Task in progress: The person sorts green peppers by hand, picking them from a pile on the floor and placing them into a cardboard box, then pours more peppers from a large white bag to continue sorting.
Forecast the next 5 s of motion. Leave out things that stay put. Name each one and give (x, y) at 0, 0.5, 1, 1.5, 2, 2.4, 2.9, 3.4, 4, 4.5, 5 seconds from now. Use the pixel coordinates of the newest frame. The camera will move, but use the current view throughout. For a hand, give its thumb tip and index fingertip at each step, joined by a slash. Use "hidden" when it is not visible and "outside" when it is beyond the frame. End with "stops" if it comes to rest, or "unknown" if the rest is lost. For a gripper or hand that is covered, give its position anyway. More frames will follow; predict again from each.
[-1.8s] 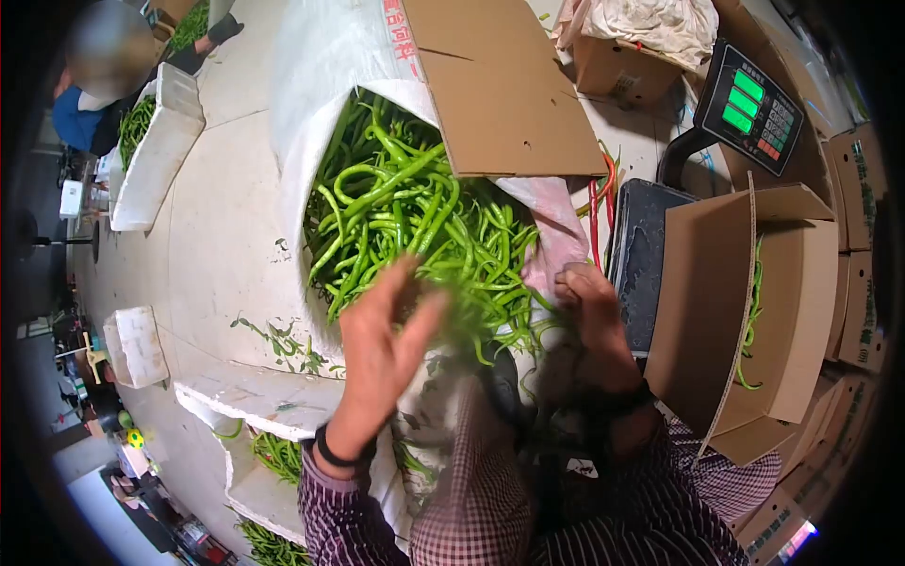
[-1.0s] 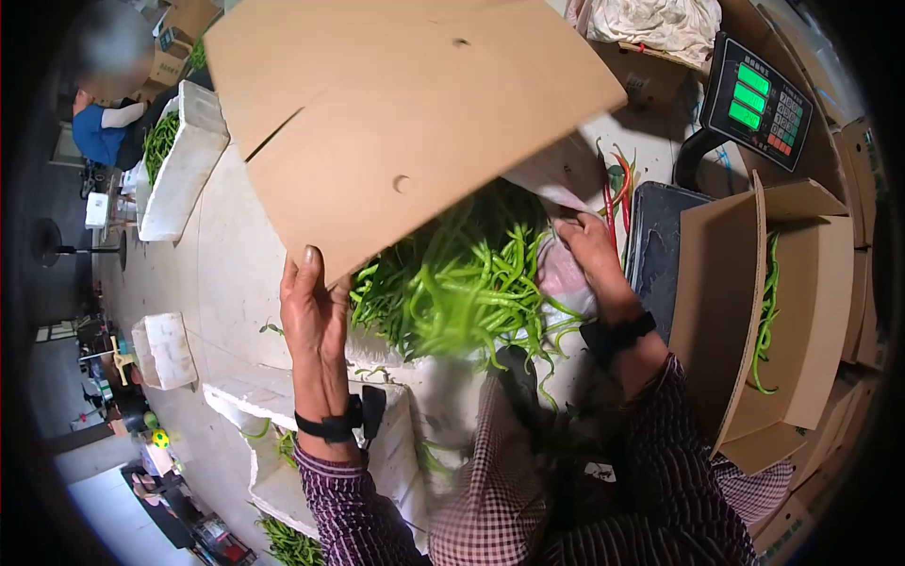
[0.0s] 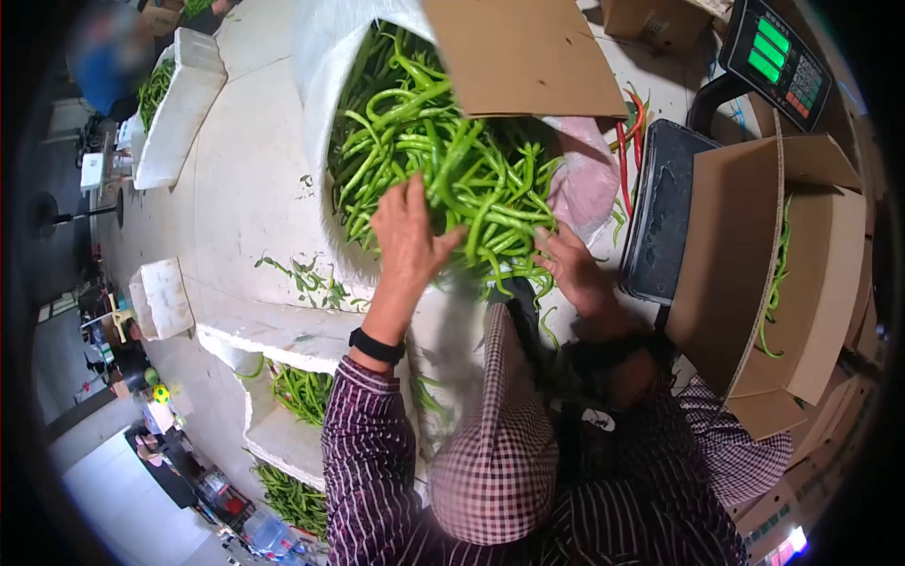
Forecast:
flat cardboard sheet: (516, 45) (521, 1) outside (372, 8) (376, 34) stops
large bunch of green peppers: hidden hidden hidden hidden hidden (475, 196) (378, 241) (240, 379) outside (600, 513) (607, 493)
few curled green peppers: hidden hidden hidden hidden hidden hidden hidden (586, 289) (774, 392) (827, 397) hidden
left hand: (455, 232)/(417, 177) (497, 60)/(482, 62) (302, 127)/(312, 111) (328, 118)/(330, 122) (465, 258)/(444, 197) (484, 257)/(461, 198) (386, 305)/(375, 241) (256, 453)/(250, 334) outside/(468, 524) (558, 561)/(614, 480) (584, 530)/(626, 465)
right hand: (546, 231)/(535, 220) (590, 211)/(576, 206) (592, 182)/(582, 170) (588, 180)/(577, 166) (534, 243)/(528, 222) (535, 242)/(525, 210) (581, 248)/(592, 224) (570, 312)/(588, 260) (799, 396)/(781, 357) (841, 403)/(833, 378) (712, 495)/(709, 465)

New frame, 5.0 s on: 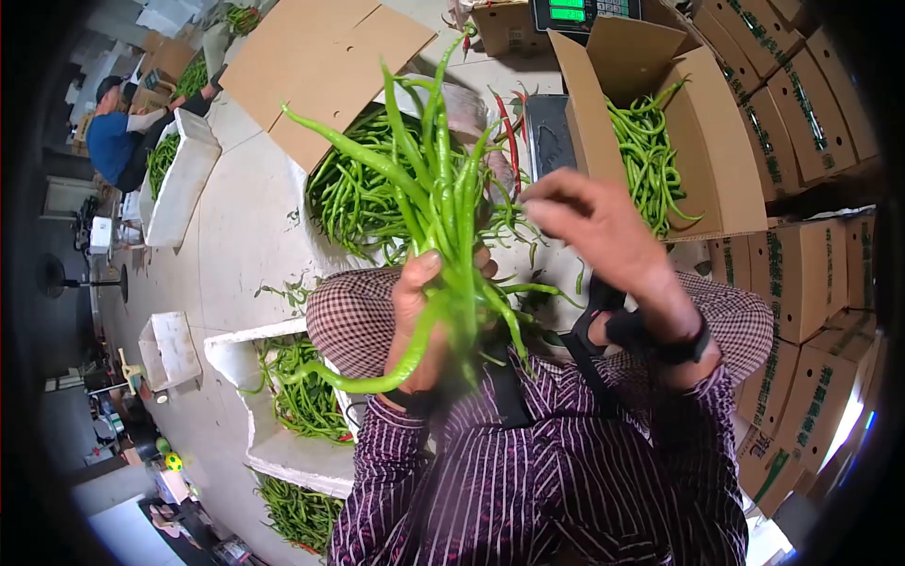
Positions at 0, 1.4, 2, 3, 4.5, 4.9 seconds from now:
large bunch of green peppers: (441, 226) (454, 228) (432, 225) (409, 240) (415, 241) (429, 233)
few long green peppers: hidden hidden hidden (619, 265) (481, 257) (524, 253)
left hand: (431, 256)/(465, 222) (466, 259)/(475, 218) (455, 248)/(451, 213) (388, 240)/(411, 208) (430, 268)/(459, 212) (453, 263)/(459, 212)
right hand: (540, 203)/(539, 200) (503, 227)/(502, 220) (515, 273)/(508, 260) (685, 237)/(662, 227) (492, 296)/(493, 233) (520, 246)/(507, 228)

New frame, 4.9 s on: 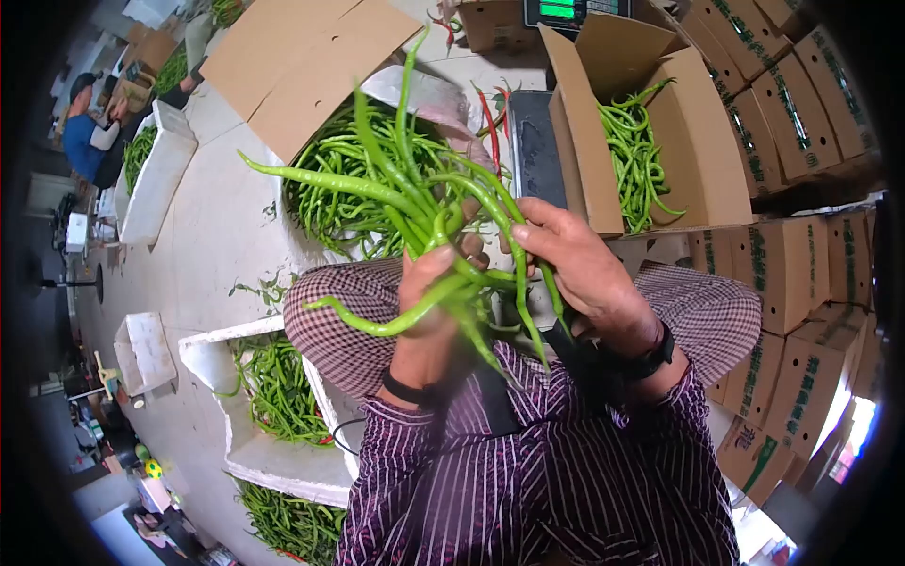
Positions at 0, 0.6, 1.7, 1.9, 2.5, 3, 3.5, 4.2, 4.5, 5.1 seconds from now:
large bunch of green peppers: (417, 219) (413, 216) (413, 219) (413, 224) (383, 243) (415, 228) (443, 224) (486, 209) (486, 235) (535, 198)
few long green peppers: (516, 241) (631, 124) hidden hidden hidden hidden hidden hidden hidden hidden
handful of curved green peppers: hidden hidden (466, 290) (481, 246) (601, 176) (715, 100) hidden hidden hidden hidden
left hand: (444, 250)/(448, 198) (407, 241)/(435, 193) (438, 226)/(443, 203) (434, 221)/(436, 199) (374, 231)/(386, 207) (419, 229)/(428, 205) (464, 235)/(470, 206) (447, 229)/(459, 213) (437, 223)/(459, 198) (409, 223)/(430, 205)
right hand: (513, 232)/(497, 215) (656, 115)/(649, 105) (479, 294)/(478, 266) (491, 262)/(486, 251) (618, 182)/(593, 170) (724, 105)/(712, 84) (573, 218)/(569, 185) (525, 185)/(506, 162) (510, 229)/(504, 208) (534, 206)/(512, 191)

